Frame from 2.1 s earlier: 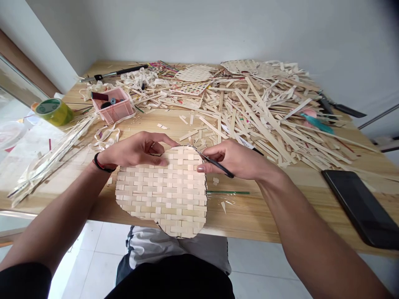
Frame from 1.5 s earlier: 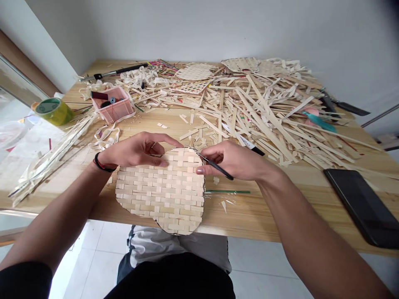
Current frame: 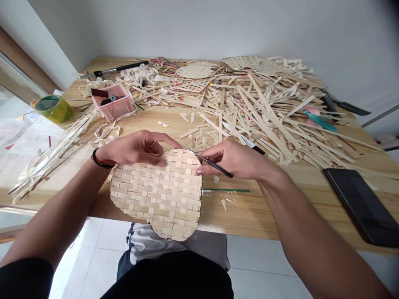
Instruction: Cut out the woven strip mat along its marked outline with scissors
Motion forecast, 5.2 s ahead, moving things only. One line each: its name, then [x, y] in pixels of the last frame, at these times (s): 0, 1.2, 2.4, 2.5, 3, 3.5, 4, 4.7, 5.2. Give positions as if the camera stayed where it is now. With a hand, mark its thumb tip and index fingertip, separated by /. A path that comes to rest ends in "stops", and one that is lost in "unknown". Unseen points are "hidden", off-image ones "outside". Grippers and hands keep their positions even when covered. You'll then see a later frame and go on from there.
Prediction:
heart-shaped woven mat: [160, 193] [157, 196] [157, 191] [162, 178] [169, 132] [183, 137] [172, 116] [178, 124] [168, 108]
black-handled scissors: [212, 164] [210, 168] [215, 148] [222, 137] [226, 128] [237, 124] [239, 119] [232, 127] [227, 127]
left hand: [167, 166]/[182, 151] [168, 171]/[182, 158] [165, 170]/[178, 150] [166, 160]/[176, 138] [151, 116]/[146, 93] [160, 125]/[160, 114] [150, 112]/[148, 105] [154, 118]/[153, 113] [148, 107]/[144, 100]
right hand: [189, 173]/[205, 174] [189, 183]/[197, 177] [198, 156]/[204, 158] [203, 141]/[205, 142] [207, 129]/[206, 130] [216, 124]/[220, 125] [224, 111]/[220, 122] [212, 124]/[214, 128] [209, 127]/[210, 128]

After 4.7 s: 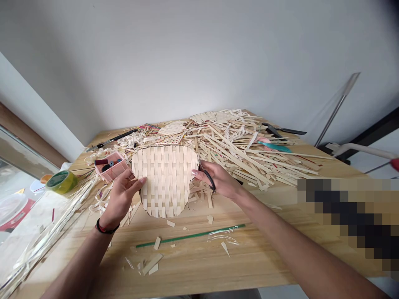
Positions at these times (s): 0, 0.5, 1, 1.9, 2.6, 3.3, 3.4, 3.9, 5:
heart-shaped woven mat: [165, 178] [156, 168] [153, 165] [150, 163] [163, 160] stops
black-handled scissors: [205, 174] [202, 174] [200, 179] [199, 181] [192, 208] [193, 209] [192, 208] [188, 209] [188, 207]
left hand: [146, 178]/[146, 172] [141, 171]/[138, 165] [140, 173]/[138, 165] [138, 174]/[134, 163] [156, 180]/[152, 165] [157, 182]/[153, 170] [158, 182]/[153, 171] stops
right hand: [189, 175]/[194, 175] [188, 177]/[192, 175] [186, 183]/[190, 181] [185, 189]/[191, 188] [178, 225]/[181, 213] [179, 228]/[185, 216] [178, 228]/[185, 215] [174, 226]/[177, 207] [172, 222]/[183, 215]

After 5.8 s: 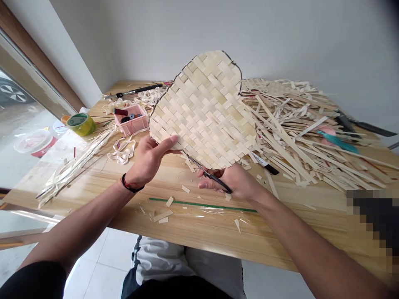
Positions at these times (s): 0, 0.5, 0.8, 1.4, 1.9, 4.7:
heart-shaped woven mat: [204, 111] [204, 110] [184, 88] [199, 110] [180, 99] [195, 111]
black-handled scissors: [209, 176] [212, 172] [213, 170] [212, 170] [226, 158] [251, 151]
left hand: [181, 136]/[179, 135] [173, 134]/[171, 132] [174, 132]/[167, 125] [189, 143]/[186, 138] [179, 133]/[172, 118] [195, 151]/[191, 137]

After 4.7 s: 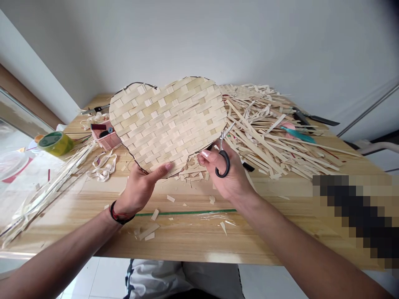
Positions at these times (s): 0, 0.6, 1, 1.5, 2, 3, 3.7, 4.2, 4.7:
heart-shaped woven mat: [167, 123] [158, 118] [172, 125] [175, 122] [173, 120] [172, 124] [162, 117] [155, 110] [127, 104]
black-handled scissors: [221, 155] [200, 174] [213, 175] [210, 179] [211, 179] hidden [191, 181] [192, 177] [181, 160]
left hand: [172, 161]/[168, 147] [157, 151]/[156, 140] [157, 156]/[158, 157] [156, 151]/[159, 163] [157, 151]/[161, 165] [166, 158]/[166, 169] [175, 165]/[172, 174] [170, 163]/[171, 169] [160, 152]/[160, 157]
right hand: [200, 151]/[207, 147] [184, 190]/[188, 176] [198, 192]/[206, 183] [195, 196]/[203, 180] [196, 197]/[203, 176] unknown

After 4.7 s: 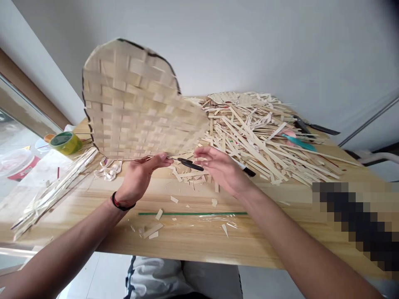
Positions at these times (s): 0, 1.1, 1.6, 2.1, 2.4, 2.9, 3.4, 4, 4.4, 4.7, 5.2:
heart-shaped woven mat: [138, 110] [189, 137] [171, 191] [173, 190] [174, 191] [174, 189] [176, 188] stops
black-handled scissors: [186, 163] [246, 142] [216, 161] [210, 161] [211, 161] [216, 159] stops
left hand: [166, 154]/[166, 159] [213, 182]/[209, 176] [164, 169]/[161, 164] [172, 177]/[167, 178] [173, 178]/[166, 179] [171, 180]/[170, 178] stops
right hand: [199, 163]/[195, 155] [219, 137]/[223, 145] [197, 170]/[206, 167] [202, 159]/[203, 152] [212, 155]/[205, 144] [215, 149]/[213, 147] [212, 147]/[208, 150] [207, 150]/[210, 152] [212, 143]/[212, 153] [215, 142]/[212, 153] [209, 145]/[211, 153]

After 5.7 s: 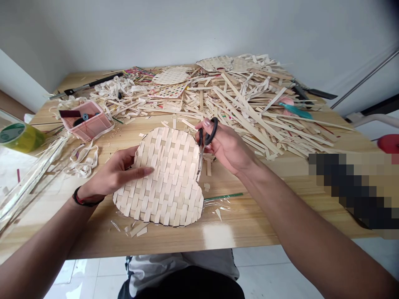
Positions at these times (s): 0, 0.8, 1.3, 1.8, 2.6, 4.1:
right hand: [199, 118]/[202, 135] [203, 115]/[203, 133] [204, 118]/[202, 133] [199, 123]/[198, 133] [196, 121]/[200, 136] [195, 121]/[206, 124]

